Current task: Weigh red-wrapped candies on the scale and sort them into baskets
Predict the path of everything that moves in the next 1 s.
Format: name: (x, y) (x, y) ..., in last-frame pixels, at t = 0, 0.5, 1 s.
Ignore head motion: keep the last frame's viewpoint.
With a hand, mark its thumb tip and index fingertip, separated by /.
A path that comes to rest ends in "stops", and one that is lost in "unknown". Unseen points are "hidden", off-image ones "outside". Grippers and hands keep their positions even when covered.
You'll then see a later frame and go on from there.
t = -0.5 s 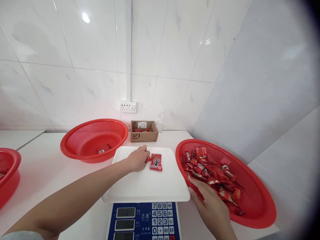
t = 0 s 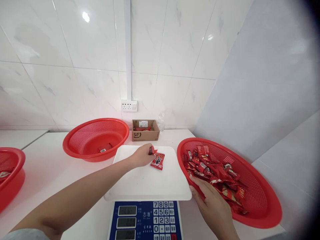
small orange-red candy: (154, 151) (164, 172) (111, 131)
red packet with black and white logo: (158, 161) (161, 169) (108, 131)
left hand: (154, 156)/(153, 155) (155, 169)/(159, 169) (113, 134)/(112, 134)

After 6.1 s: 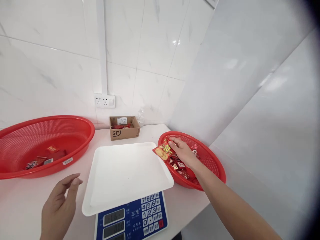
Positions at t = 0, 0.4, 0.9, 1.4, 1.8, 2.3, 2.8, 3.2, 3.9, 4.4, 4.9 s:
red biscuit packet: (163, 150) (136, 169) (133, 165) (134, 171) (135, 170) (129, 167) (134, 173) stops
left hand: (76, 181)/(76, 178) (129, 177)/(129, 159) (132, 166)/(131, 157) (129, 162)/(131, 166) (134, 169)/(133, 160) (127, 165)/(116, 149) (126, 192)/(128, 175) (120, 191)/(122, 177) (122, 191)/(124, 178) (121, 192)/(123, 178) (124, 190)/(126, 178)
right hand: (168, 142)/(165, 142) (138, 157)/(132, 157) (138, 176)/(133, 166) (138, 180)/(134, 170) (142, 177)/(137, 167) (145, 177)/(142, 162) (178, 175)/(170, 172) (186, 163)/(184, 152) (177, 165)/(176, 160) (179, 160)/(179, 157) (186, 146)/(185, 146)

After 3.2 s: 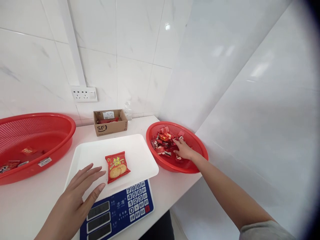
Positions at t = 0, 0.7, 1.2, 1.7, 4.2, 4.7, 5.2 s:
right hand: (173, 152)/(172, 142) (165, 154)/(165, 150) (167, 149)/(167, 146) (172, 135)/(171, 135) (173, 145)/(173, 143) (172, 139)/(172, 136) (170, 130)/(170, 135)

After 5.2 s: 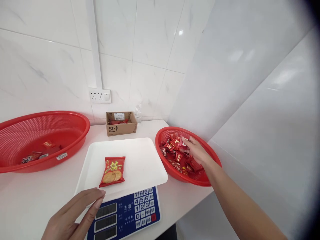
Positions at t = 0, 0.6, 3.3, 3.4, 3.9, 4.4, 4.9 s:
red biscuit packet: (113, 171) (113, 171) (113, 171) (113, 171) (114, 173) (99, 168) (24, 189)
handful of small red candies: (184, 143) (143, 158) (130, 162) stops
left hand: (98, 205)/(102, 194) (96, 206)/(103, 198) (48, 187)/(60, 168) (55, 182)/(62, 165) (115, 170)/(114, 158) (102, 165)/(105, 150) (97, 157)/(100, 148)
right hand: (182, 137)/(181, 142) (144, 155)/(144, 157) (177, 173)/(177, 168) stops

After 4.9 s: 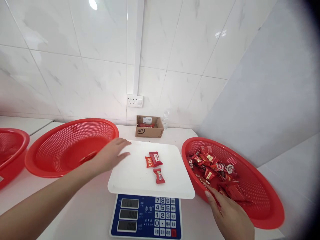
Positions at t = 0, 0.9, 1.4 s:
handful of small red candies: (155, 164) (158, 167) (161, 159)
left hand: (129, 151)/(131, 145) (156, 180)/(162, 177) (160, 158)/(162, 153)

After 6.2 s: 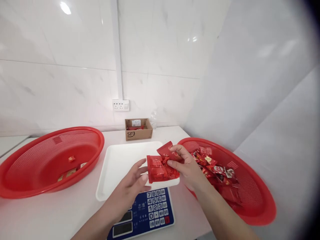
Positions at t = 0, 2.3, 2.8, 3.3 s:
flat red sachet: (167, 151) (153, 168) stops

